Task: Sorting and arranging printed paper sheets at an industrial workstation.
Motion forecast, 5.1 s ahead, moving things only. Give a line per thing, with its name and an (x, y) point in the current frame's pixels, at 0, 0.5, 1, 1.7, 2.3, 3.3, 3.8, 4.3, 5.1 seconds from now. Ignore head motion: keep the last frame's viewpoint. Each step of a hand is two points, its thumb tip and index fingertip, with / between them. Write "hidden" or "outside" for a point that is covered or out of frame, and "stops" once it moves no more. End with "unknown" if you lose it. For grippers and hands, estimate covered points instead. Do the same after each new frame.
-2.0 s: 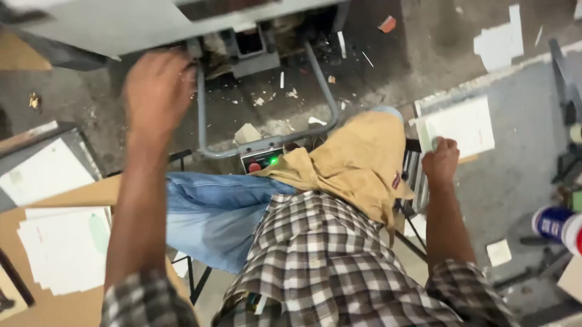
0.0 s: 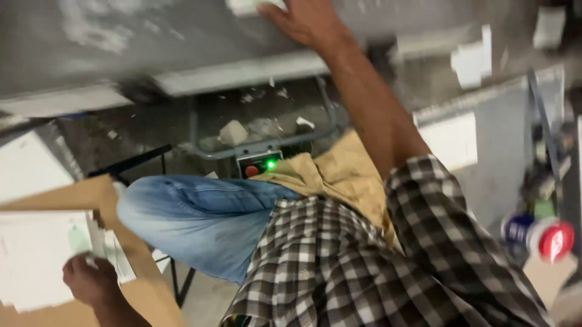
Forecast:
white printed sheet with green patch: (47, 257) (58, 212) (58, 212) (58, 212) (58, 212) hidden hidden hidden hidden
white printed sheet with green patch: hidden hidden hidden hidden (272, 30) (37, 258) (53, 255) (58, 239) (58, 239)
white printed sheet with green patch: (450, 143) (450, 143) (449, 141) (440, 140) (463, 79) (267, 33) hidden hidden hidden

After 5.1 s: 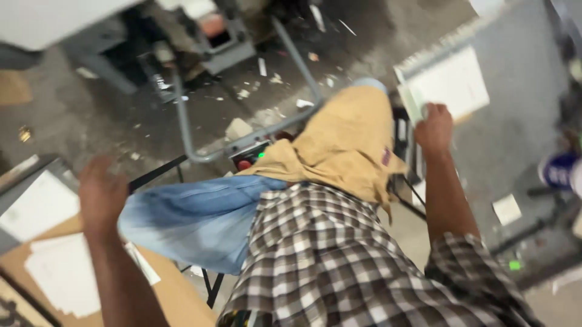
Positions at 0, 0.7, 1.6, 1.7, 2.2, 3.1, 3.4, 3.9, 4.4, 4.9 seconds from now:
white printed sheet with green patch: hidden (188, 21) (53, 276) (59, 279) (77, 283) (79, 276) stops
white printed sheet with green patch: (441, 89) (463, 62) (197, 25) (197, 24) hidden hidden hidden hidden (205, 39) (67, 181)
white printed sheet with green patch: hidden (426, 96) (426, 96) (426, 96) (426, 96) (453, 95) (444, 92) (422, 109) (420, 31) (207, 45)
left hand: (120, 175)/(110, 162) (214, 69)/(215, 53) (85, 282)/(88, 276) (107, 276)/(108, 268) (125, 273)/(116, 273) (106, 247)/(96, 244) (89, 246)/(81, 238) (179, 62)/(174, 54) (217, 85)/(218, 76) (75, 213)/(78, 211)
right hand: (425, 121)/(427, 105) (462, 83)/(461, 76) (233, 59)/(215, 54) (230, 60)/(217, 55) (205, 36)/(209, 17) (417, 125)/(430, 108) (421, 119)/(427, 106) (434, 118)/(434, 108) (437, 69)/(433, 64) (247, 76)/(230, 70)

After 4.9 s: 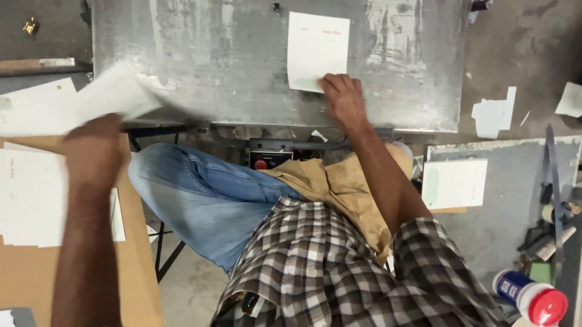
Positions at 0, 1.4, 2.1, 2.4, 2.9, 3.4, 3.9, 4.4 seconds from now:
white printed sheet with green patch: (118, 98) (65, 195) (65, 195) (65, 195) (65, 195) (65, 195) hidden hidden
white printed sheet with green patch: (318, 52) hidden hidden hidden (320, 27) (274, 74) (37, 200) (60, 201)
white printed sheet with green patch: (455, 183) (455, 183) (466, 183) (459, 185) (480, 187) (366, 68) (310, 43) (326, 50)
left hand: (111, 132)/(114, 131) (94, 189)/(71, 180) (96, 159)/(85, 149) (229, 94)/(230, 78) (316, 70)/(313, 44) (261, 113)/(269, 107) (60, 222)/(66, 222) (109, 211)/(96, 208)
right hand: (331, 93)/(320, 81) (424, 197)/(461, 191) (439, 199)/(451, 190) (447, 200)/(449, 192) (482, 205)/(482, 197) (380, 114)/(373, 99) (321, 81)/(312, 73) (327, 70)/(335, 44)

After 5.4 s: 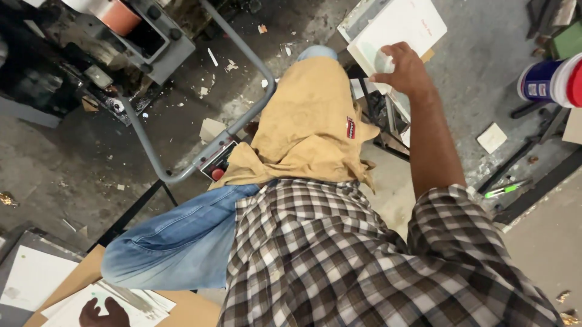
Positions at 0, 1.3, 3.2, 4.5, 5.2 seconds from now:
white printed sheet with green patch: hidden (97, 49) outside stops
white printed sheet with green patch: (398, 38) outside hidden hidden (100, 123)
white printed sheet with green patch: hidden (388, 33) (388, 33) (383, 45) outside
left hand: (109, 295)/(92, 299) (145, 91)/(142, 82) (126, 308)/(106, 316) (85, 96)/(67, 82) (160, 142)/(158, 135)
right hand: (371, 79)/(384, 48) (403, 13)/(398, 4) (350, 73)/(369, 42) (402, 49)/(394, 43) (238, 49)/(220, 40)

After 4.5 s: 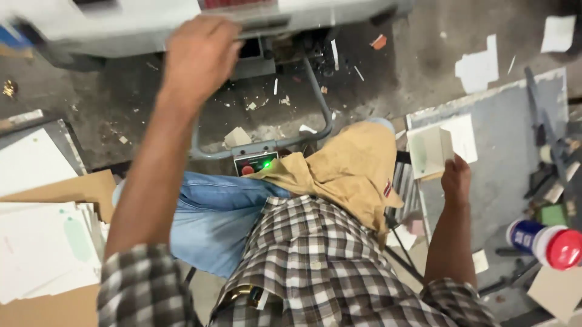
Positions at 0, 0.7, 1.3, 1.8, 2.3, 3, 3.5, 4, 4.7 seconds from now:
white printed sheet with green patch: hidden (236, 70) (17, 249) (42, 244) (66, 237) stops
white printed sheet with green patch: (431, 151) (329, 31) (261, 34) (254, 29) hidden hidden hidden (259, 39) (2, 189)
white printed sheet with green patch: (462, 136) (462, 136) (462, 136) (462, 136) (462, 136) (458, 146) (426, 156) (476, 127) (257, 50)
left hand: (235, 47)/(234, 31) (240, 112)/(243, 106) (63, 259)/(69, 265) (86, 251)/(80, 249) (87, 234)/(65, 227) (71, 210)/(54, 202) (201, 81)/(202, 66) (258, 82)/(262, 75) (40, 225)/(45, 225)
right hand: (449, 160)/(444, 153) (346, 85)/(337, 72) (283, 74)/(271, 66) (296, 62)/(296, 39) (414, 162)/(444, 148) (425, 169)/(438, 155) (441, 169)/(439, 157) (472, 151)/(469, 143) (284, 86)/(269, 76)

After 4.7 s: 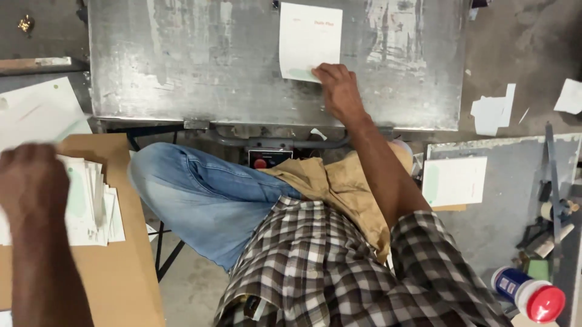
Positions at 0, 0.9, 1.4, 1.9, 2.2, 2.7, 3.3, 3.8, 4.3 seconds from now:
white printed sheet with green patch: (38, 116) (58, 200) (76, 185) (76, 185) (76, 185) (76, 185) hidden hidden hidden
white printed sheet with green patch: (310, 43) hidden hidden hidden hidden (321, 19) (251, 75) (70, 200) (72, 204)
white printed sheet with green patch: (454, 181) (454, 181) (454, 181) (473, 194) (464, 187) (474, 190) (339, 69) (314, 47) (330, 43)
left hand: (51, 165)/(56, 167) (96, 206)/(86, 202) (98, 173)/(87, 168) (91, 156)/(84, 147) (155, 131)/(155, 115) (323, 65)/(323, 40) (243, 117)/(246, 113) (98, 202)/(102, 212) (130, 204)/(118, 205)

